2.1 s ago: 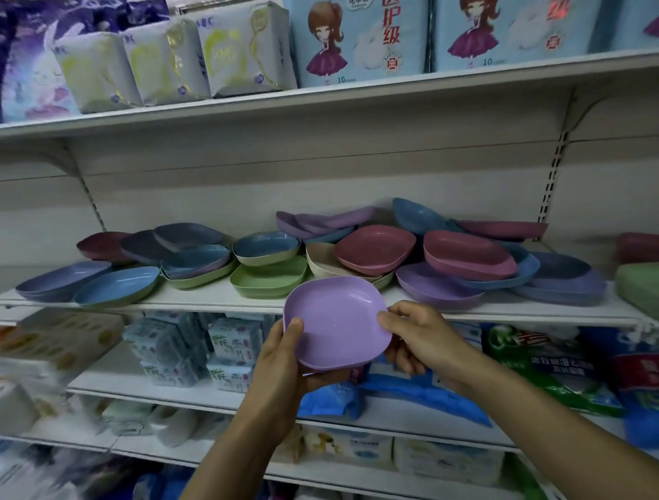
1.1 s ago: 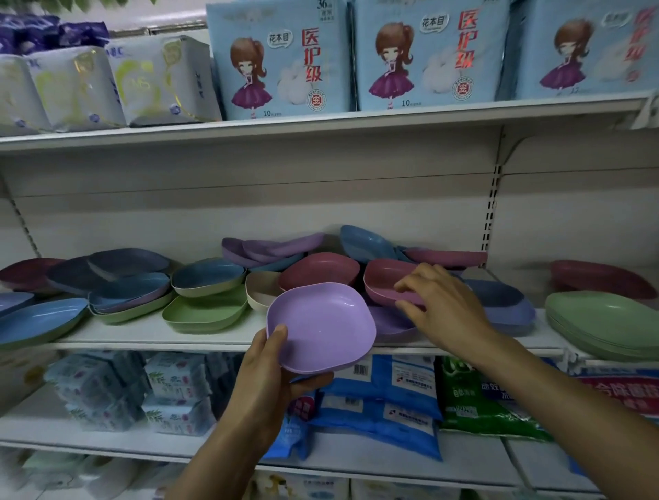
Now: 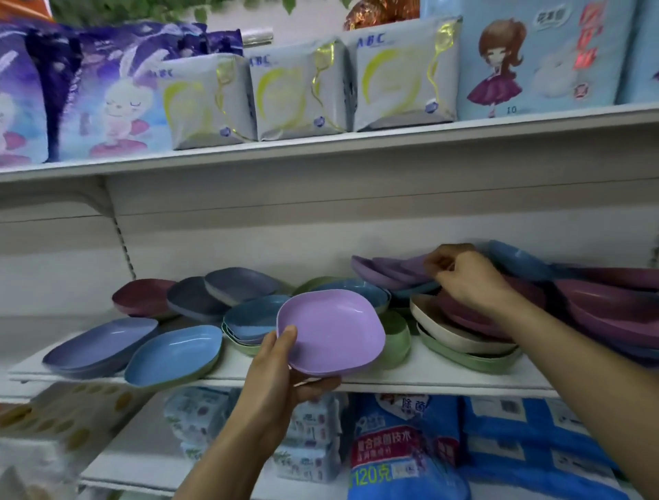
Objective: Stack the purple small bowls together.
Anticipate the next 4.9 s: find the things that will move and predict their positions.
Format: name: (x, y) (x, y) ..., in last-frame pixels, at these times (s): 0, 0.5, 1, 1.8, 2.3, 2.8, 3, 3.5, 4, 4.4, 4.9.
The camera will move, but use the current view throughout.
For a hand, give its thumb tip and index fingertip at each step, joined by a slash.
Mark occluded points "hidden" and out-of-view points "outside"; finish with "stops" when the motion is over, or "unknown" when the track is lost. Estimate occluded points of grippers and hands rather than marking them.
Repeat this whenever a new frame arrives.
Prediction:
stack of purple bowls: (331, 332) (357, 305) (367, 302) (344, 310) (321, 309) (329, 309) (338, 312) (342, 315) (319, 321) (288, 322) (299, 316)
purple small bowl: (417, 266) (436, 263) (433, 228) (343, 307) hidden hidden hidden hidden hidden hidden hidden
purple small bowl: (392, 270) (392, 270) (392, 270) (392, 270) (392, 270) (399, 273) (404, 271) (396, 267) (321, 314) hidden hidden
purple small bowl: (368, 272) (368, 272) (368, 272) (368, 272) (368, 272) (368, 272) (368, 272) (368, 272) (368, 272) (381, 276) (377, 275)
left hand: (296, 327)/(306, 322) (328, 299)/(334, 296) (339, 293)/(341, 289) (314, 303)/(316, 295) (291, 304)/(297, 297) (299, 305)/(306, 298) (307, 305)/(313, 299) (310, 304)/(315, 299) (290, 318)/(293, 309) (262, 320)/(264, 313) (273, 314)/(277, 306)
right hand: (433, 270)/(426, 271) (472, 249)/(479, 261) (473, 252)/(468, 254) (393, 289)/(408, 305) (409, 274)/(403, 266) (427, 268)/(419, 274) (436, 267)/(439, 279) (444, 267)/(434, 264) (363, 290)/(366, 290) (399, 274)/(402, 281) (391, 272)/(387, 277)

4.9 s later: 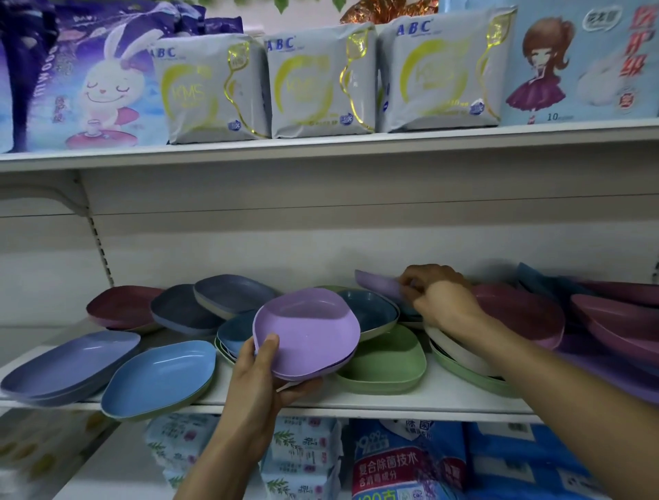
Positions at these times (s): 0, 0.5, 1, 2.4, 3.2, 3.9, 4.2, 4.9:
stack of purple bowls: (306, 335) (307, 345) (172, 356) (135, 360) (120, 360) (114, 389) (130, 391) (2, 414)
purple small bowl: (383, 287) (386, 286) (294, 328) (241, 293) (118, 356) hidden hidden hidden
blue small bowl: (237, 332) (237, 332) (237, 332) (237, 332) (237, 332) (245, 336) (246, 336) (104, 375)
purple small bowl: hidden hidden hidden hidden hidden hidden (261, 353) (140, 392)
left hand: (278, 334)/(281, 323) (275, 344)/(279, 335) (128, 371)/(139, 358) (87, 367)/(100, 353) (72, 373)/(84, 360) (56, 406)/(77, 388) (73, 411)/(92, 392) outside
right hand: (404, 286)/(399, 291) (426, 285)/(421, 293) (335, 312)/(329, 313) (286, 288)/(281, 290) (222, 278)/(231, 299) (287, 338)/(274, 336) (283, 331)/(286, 338) (171, 365)/(172, 367)

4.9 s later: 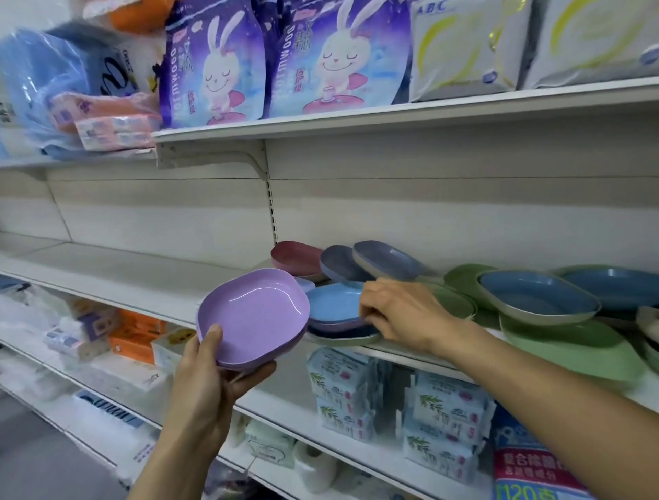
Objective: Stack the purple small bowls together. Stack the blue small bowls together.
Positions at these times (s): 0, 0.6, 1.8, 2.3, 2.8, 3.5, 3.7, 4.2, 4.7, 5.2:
stack of purple bowls: (253, 319) (212, 299) (188, 300) (192, 293) (166, 299) (136, 314) (158, 315) (144, 316) (146, 262) (176, 265)
blue small bowl: (338, 303) (345, 287) (436, 299) stops
purple small bowl: (338, 326) (332, 319) (342, 309) (356, 257) (280, 287) (248, 312) (247, 313) (231, 316) hidden hidden
left hand: (216, 327)/(226, 320) (213, 303)/(226, 300) (218, 304)/(232, 297) (220, 301)/(232, 291) (226, 297)/(239, 283) (199, 317)/(218, 304) (198, 322)/(218, 310) (192, 334)/(207, 311) (180, 280)/(189, 286) (205, 275)/(209, 284)
right hand: (363, 309)/(362, 311) (368, 299)/(368, 303) (394, 296)/(389, 294) (400, 281)/(395, 292) (326, 296)/(327, 300) (294, 317)/(301, 323) (287, 313)/(279, 326) (266, 293)/(264, 320) (255, 254)/(252, 268) (269, 279)/(268, 288)

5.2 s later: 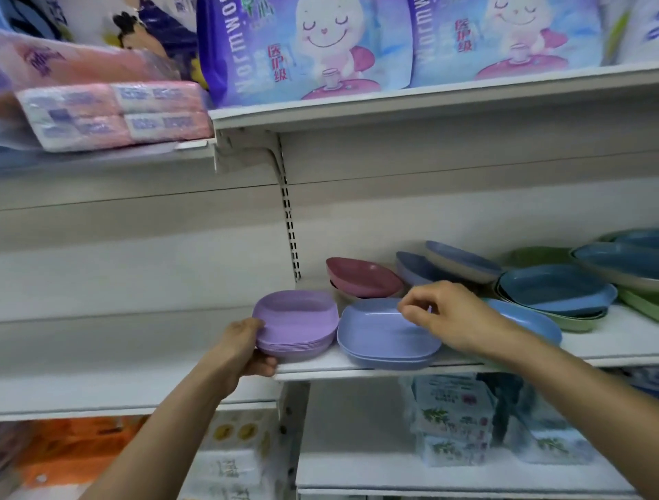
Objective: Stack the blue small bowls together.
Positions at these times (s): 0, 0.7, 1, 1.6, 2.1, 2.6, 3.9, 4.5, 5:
periwinkle blue small bowl: (386, 329) (385, 327) (398, 293) (397, 325) (382, 316) (374, 317) (394, 330) (410, 332) (414, 317)
periwinkle blue small bowl: (420, 270) (420, 270) (420, 270) (420, 270) (420, 270) (424, 274) (441, 268) (405, 325) (409, 314)
left hand: (259, 326)/(271, 338) (254, 299)/(236, 305) (306, 303)/(321, 324) (354, 329)/(371, 346) (356, 318)/(364, 312) (348, 314)/(355, 307) (361, 321)/(369, 315) (384, 325)/(387, 314) (384, 310)/(390, 297)
right hand: (403, 309)/(404, 322) (405, 351)/(414, 365) (428, 304)/(432, 315) (434, 368)/(440, 371) (479, 278)/(473, 275) (457, 285)/(448, 286) (489, 256)/(480, 254) (462, 288)/(440, 283) (464, 271)/(456, 290)

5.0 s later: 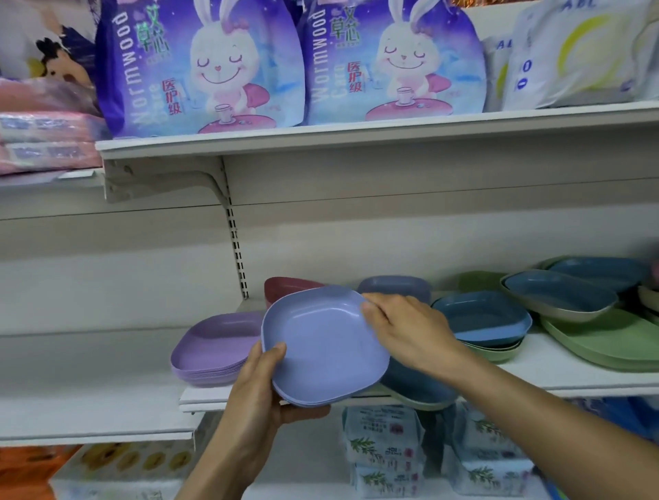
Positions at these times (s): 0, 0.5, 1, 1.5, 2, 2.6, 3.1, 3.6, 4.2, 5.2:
periwinkle blue small bowl: (325, 346) (296, 338) (227, 325) (344, 332) (522, 355) outside outside outside outside outside
left hand: (283, 342)/(297, 327) (260, 332)/(266, 321) (190, 332)/(202, 320) (306, 333)/(317, 324) (480, 343)/(479, 334) (622, 304)/(630, 303) outside outside outside outside
right hand: (372, 301)/(368, 319) (422, 285)/(435, 286) (412, 293)/(424, 294) (544, 274)/(550, 291) outside outside outside outside outside outside

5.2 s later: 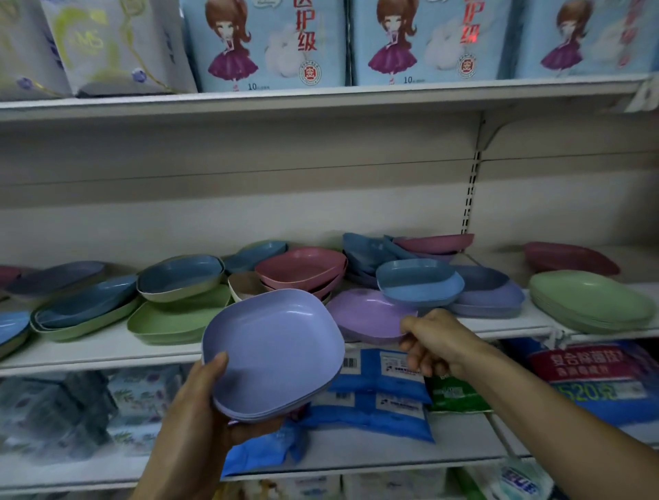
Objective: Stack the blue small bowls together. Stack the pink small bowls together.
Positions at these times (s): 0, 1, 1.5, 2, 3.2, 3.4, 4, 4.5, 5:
periwinkle blue small bowl: (273, 354) (277, 367) (283, 369) (277, 354) (643, 324) outside outside outside outside
purple small bowl: (370, 314) (400, 358) (404, 377) (401, 305) outside outside outside outside (564, 255)
left hand: (227, 352)/(242, 341) (229, 366)/(237, 360) (232, 370)/(245, 363) (226, 357)/(238, 345) (573, 315)/(571, 318) outside outside outside (455, 237)/(456, 228)
right hand: (402, 331)/(402, 349) (440, 345)/(455, 358) (436, 353)/(464, 354) (441, 305)/(468, 316) outside outside outside outside (604, 251)/(637, 268)

